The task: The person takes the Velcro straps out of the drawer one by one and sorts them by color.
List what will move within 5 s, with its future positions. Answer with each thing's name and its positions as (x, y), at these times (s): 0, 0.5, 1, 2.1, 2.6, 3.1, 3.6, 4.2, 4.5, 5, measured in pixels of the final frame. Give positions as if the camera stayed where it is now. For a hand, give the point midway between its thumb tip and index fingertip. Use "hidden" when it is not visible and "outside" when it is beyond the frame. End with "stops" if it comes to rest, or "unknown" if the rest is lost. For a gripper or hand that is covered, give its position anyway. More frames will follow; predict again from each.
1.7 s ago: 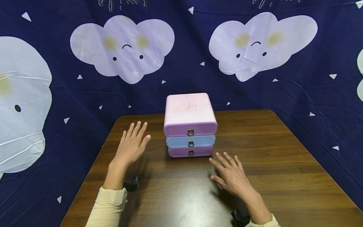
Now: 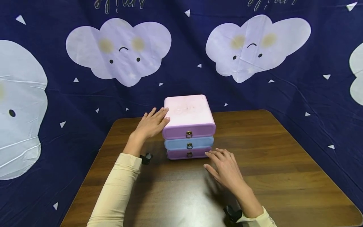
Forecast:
purple drawer with ring pull: (189, 131) (189, 131) (189, 131) (189, 132) (190, 134) (191, 139) (192, 143) (192, 146) stops
right hand: (205, 160) (194, 144) (191, 139) (187, 139) (189, 145) (190, 154) (191, 162) (192, 169) (193, 172) (195, 176)

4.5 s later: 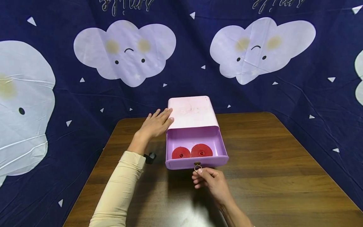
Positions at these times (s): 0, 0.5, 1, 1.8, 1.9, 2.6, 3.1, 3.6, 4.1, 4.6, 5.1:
larger red Velcro roll: (202, 151) (202, 151) (202, 151) (202, 151) (202, 151) (202, 151) (202, 151) (201, 154) (202, 153) (203, 151) (208, 143)
right hand: (196, 172) (198, 176) (214, 177) (214, 146) (210, 145) (202, 149) (201, 156) (200, 156) (199, 156) (200, 154) (208, 144)

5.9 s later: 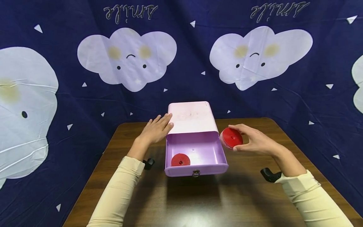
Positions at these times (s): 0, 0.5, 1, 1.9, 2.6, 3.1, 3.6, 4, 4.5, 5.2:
larger red Velcro roll: (231, 138) (233, 145) (231, 152) (229, 153) stops
right hand: (232, 138) (233, 145) (231, 152) (229, 154) (227, 138) (216, 137) (194, 147) (184, 154) (179, 160) (177, 163)

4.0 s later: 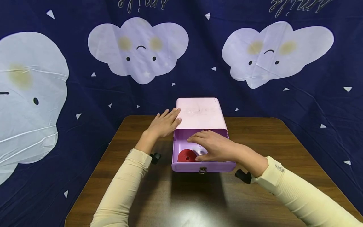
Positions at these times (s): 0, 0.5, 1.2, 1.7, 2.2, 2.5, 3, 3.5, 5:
smaller red Velcro roll: (187, 157) (187, 157) (187, 157) (191, 155) (206, 140) (224, 131) (252, 139) (256, 149) (254, 157)
right hand: (193, 151) (188, 157) (185, 159) (189, 156) (206, 140) (227, 133) (252, 139) (256, 148) (251, 146)

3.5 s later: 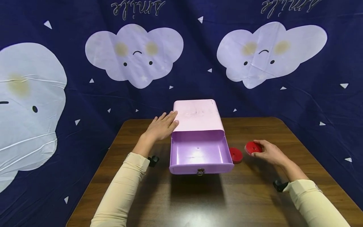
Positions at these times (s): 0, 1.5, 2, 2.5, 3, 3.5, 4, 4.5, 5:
purple drawer with ring pull: (200, 152) (200, 152) (200, 152) (200, 152) (200, 152) (200, 151) (199, 148) (199, 143) (198, 140)
smaller red Velcro roll: (253, 148) (250, 156) stops
right hand: (254, 148) (248, 146) (239, 154) (222, 176) (205, 179) (201, 176) (201, 167) (199, 155) (199, 148)

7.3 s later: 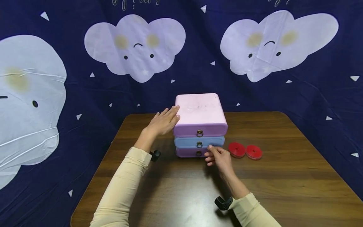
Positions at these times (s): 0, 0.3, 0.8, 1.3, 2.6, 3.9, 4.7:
blue drawer with ring pull: (199, 143) (199, 143) (199, 138) (202, 138) (203, 149) (205, 161) (207, 164)
right hand: (209, 148) (204, 147) (197, 147) (198, 149) (199, 160) (201, 178) (201, 186)

